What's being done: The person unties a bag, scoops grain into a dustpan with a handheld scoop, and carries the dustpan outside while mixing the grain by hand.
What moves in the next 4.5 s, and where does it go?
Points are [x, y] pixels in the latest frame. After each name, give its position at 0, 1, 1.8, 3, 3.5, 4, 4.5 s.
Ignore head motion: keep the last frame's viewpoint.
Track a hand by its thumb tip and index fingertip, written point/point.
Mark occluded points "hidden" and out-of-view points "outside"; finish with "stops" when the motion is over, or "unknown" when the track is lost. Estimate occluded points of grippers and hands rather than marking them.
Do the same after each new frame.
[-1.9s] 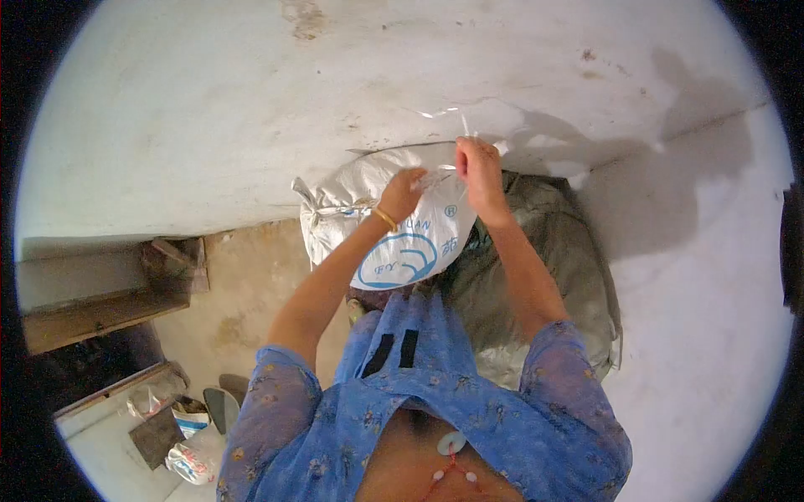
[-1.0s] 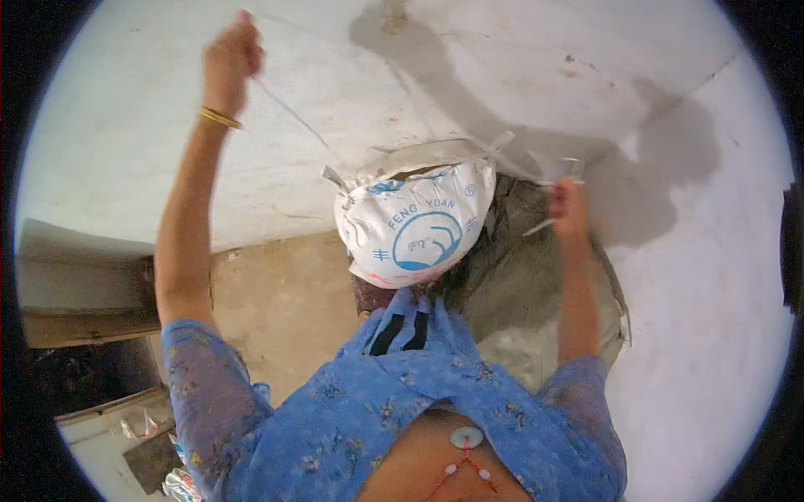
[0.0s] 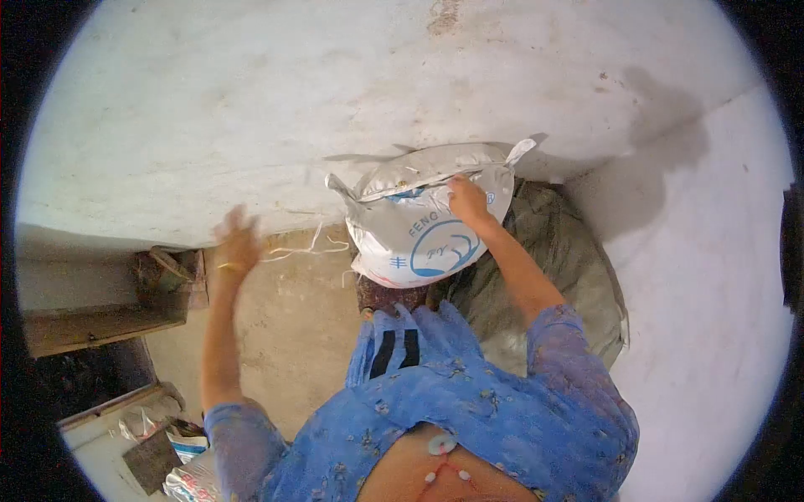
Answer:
white grain sack with blue logo: [427, 220] [443, 213] [447, 230] stops
translucent plastic scoop: hidden hidden hidden hidden outside [510, 495] outside
left hand: [260, 243]/[253, 216] [402, 228]/[394, 232] [288, 246]/[291, 221] [327, 431]/[330, 430] [475, 497]/[474, 492] [503, 485]/[507, 479] outside
right hand: [453, 192]/[451, 188] [501, 263]/[501, 259] [357, 292]/[358, 281] [214, 388]/[215, 386] [284, 429]/[287, 429] [282, 436]/[280, 433] [260, 481]/[268, 477]

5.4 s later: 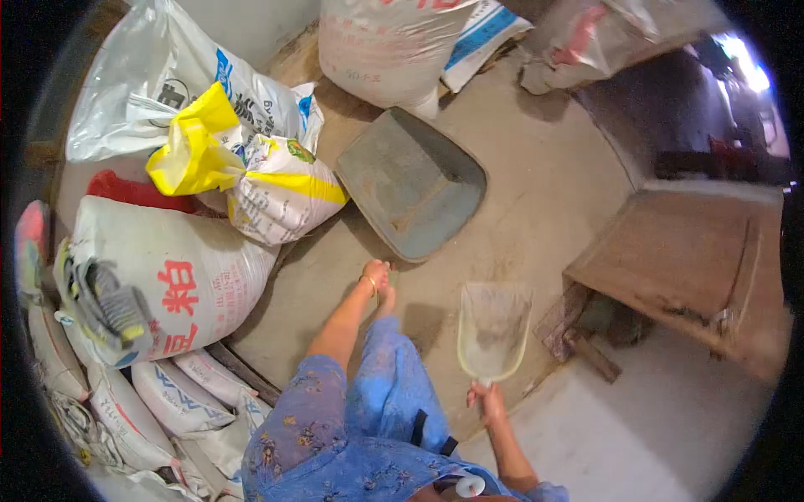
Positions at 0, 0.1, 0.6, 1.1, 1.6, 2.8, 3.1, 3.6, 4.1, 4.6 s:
translucent plastic scoop: [492, 333] [486, 328] [484, 316] [515, 310] [468, 462] outside outside outside outside outside
large gray dustpan: [412, 183] [412, 183] [417, 177] [397, 263] outside [590, 476] [603, 467] [595, 488] [579, 499] outside
left hand: [389, 262]/[388, 265] [388, 244]/[383, 247] [398, 218]/[395, 225] [388, 326]/[386, 326] outside [628, 443]/[629, 442] [636, 438]/[636, 436] [627, 459]/[626, 459] outside outside
right hand: [473, 384]/[474, 386] [466, 377]/[466, 379] [470, 364]/[469, 369] [536, 362]/[527, 374] [543, 441]/[540, 417] outside outside outside outside outside

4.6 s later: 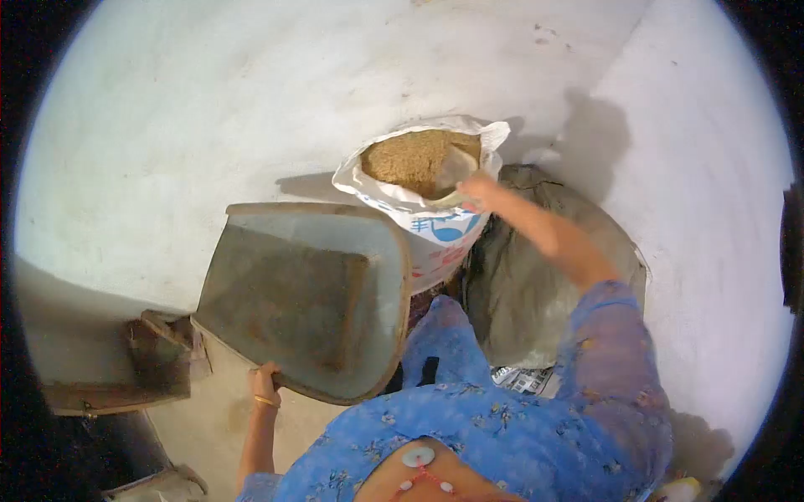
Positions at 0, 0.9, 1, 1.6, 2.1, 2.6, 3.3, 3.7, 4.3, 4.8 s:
translucent plastic scoop: [452, 169] [428, 171] [431, 173] [375, 224] [425, 155] [458, 160] [432, 171] [430, 173] [412, 194] [385, 183]
large gray dustpan: [308, 299] [311, 298] [313, 299] [297, 313] [300, 308] [304, 300] [306, 294] [306, 293] [301, 306] [293, 308]
right hand: [458, 187]/[462, 189] [440, 194]/[439, 198] [444, 194]/[443, 200] [435, 255]/[436, 245] [483, 191]/[486, 157] [490, 165]/[495, 160] [447, 198]/[446, 205] [446, 196]/[444, 205] [454, 243]/[457, 242] [454, 223]/[453, 188]

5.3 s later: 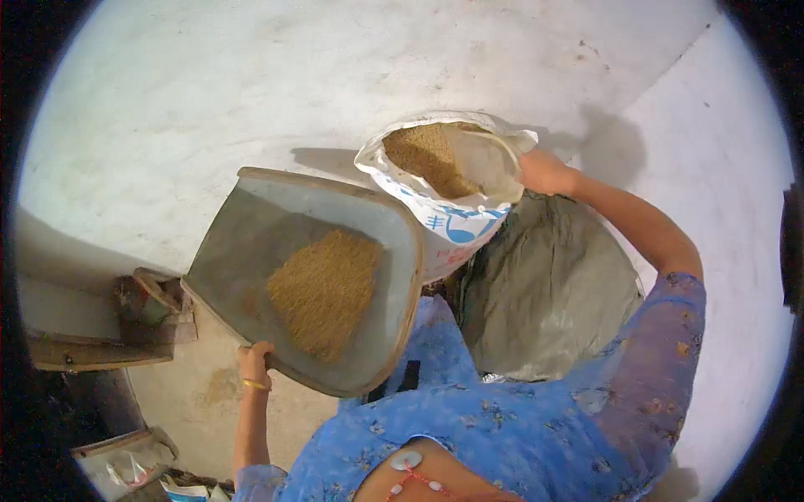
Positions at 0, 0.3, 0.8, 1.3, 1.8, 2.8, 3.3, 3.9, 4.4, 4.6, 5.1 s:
translucent plastic scoop: [486, 163] [491, 165] [465, 173] [436, 170] [471, 178] [472, 160] [499, 172] [459, 169] [444, 163] [472, 167] [401, 193]
right hand: [523, 176]/[525, 171] [510, 175]/[514, 183] [487, 192]/[486, 198] [459, 194]/[457, 202] [499, 211]/[495, 219] [529, 178]/[522, 160] [531, 189]/[536, 191] [476, 195]/[473, 201] [478, 193]/[472, 203] [505, 215]/[500, 221] [467, 256]/[468, 219]

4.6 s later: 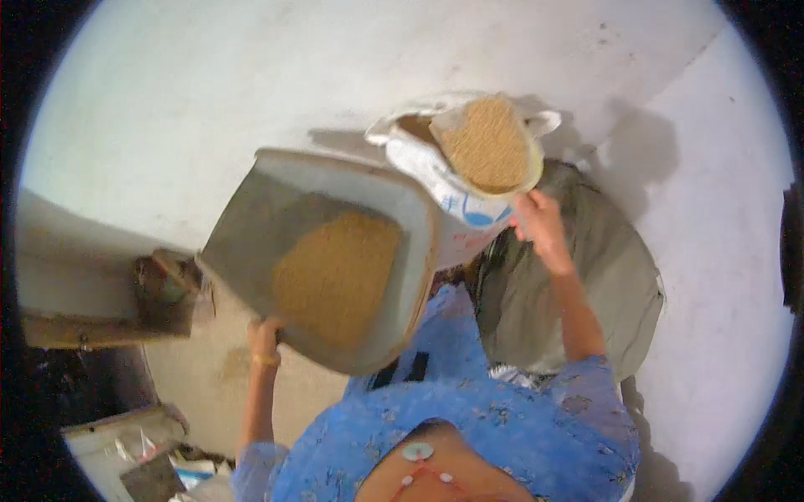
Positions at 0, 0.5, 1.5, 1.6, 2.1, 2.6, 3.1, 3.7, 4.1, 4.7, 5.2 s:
translucent plastic scoop: [487, 147] [410, 171] [483, 154] [482, 155] [461, 148] [476, 156] [484, 111] [480, 126] hidden hidden hidden
large gray dustpan: [324, 260] [318, 265] [324, 254] [324, 252] [328, 256] [319, 261] [317, 261] [324, 259] [250, 326] [220, 497] outside
left hand: [277, 321]/[275, 324] [282, 321]/[280, 325] [277, 319]/[269, 318] [275, 319]/[267, 318] [277, 318]/[271, 319] [281, 322]/[279, 329] [284, 322]/[283, 327] [297, 329]/[298, 336] [246, 389]/[246, 387] outside outside
right hand: [518, 197]/[513, 203] [473, 236]/[474, 197] [507, 170]/[507, 178] [502, 172]/[500, 180] [487, 173]/[482, 179] [506, 232]/[508, 214] [523, 186]/[529, 152] [334, 175]/[344, 166] [241, 234]/[258, 219] [193, 443]/[197, 439] outside

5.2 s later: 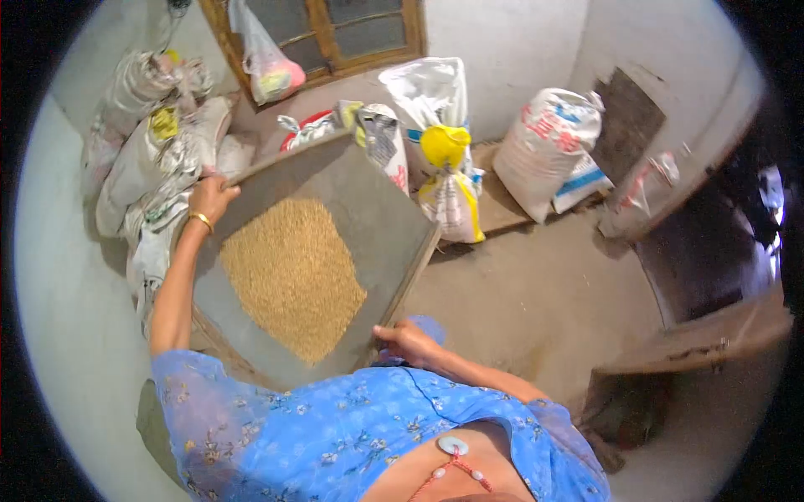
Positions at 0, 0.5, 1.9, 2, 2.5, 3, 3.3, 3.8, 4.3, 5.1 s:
large gray dustpan: [312, 261] [285, 242] [514, 198] [532, 205] [566, 213] [569, 210] [570, 208] [586, 217] [591, 262] [508, 380]
gray and yellow striped cloth: [367, 123] [367, 123] [539, 125] [564, 142] [609, 178] [596, 195] [596, 193] [587, 179] [612, 224] [657, 350]
left hand: [237, 190]/[226, 189] [223, 216]/[214, 215] [529, 98]/[510, 101] [559, 113]/[542, 111] [601, 145]/[588, 138] [602, 155]/[589, 147] [603, 154]/[592, 147] [602, 148]/[591, 139] [599, 152]/[589, 145] [624, 340]/[630, 331]
right hand: [378, 324]/[375, 328] [374, 150]/[379, 154] [508, 174]/[505, 160] [512, 202]/[518, 185] [561, 229]/[558, 222] [564, 219]/[564, 212] [569, 238]/[571, 241] [675, 224]/[671, 221] [674, 261]/[671, 263] outside

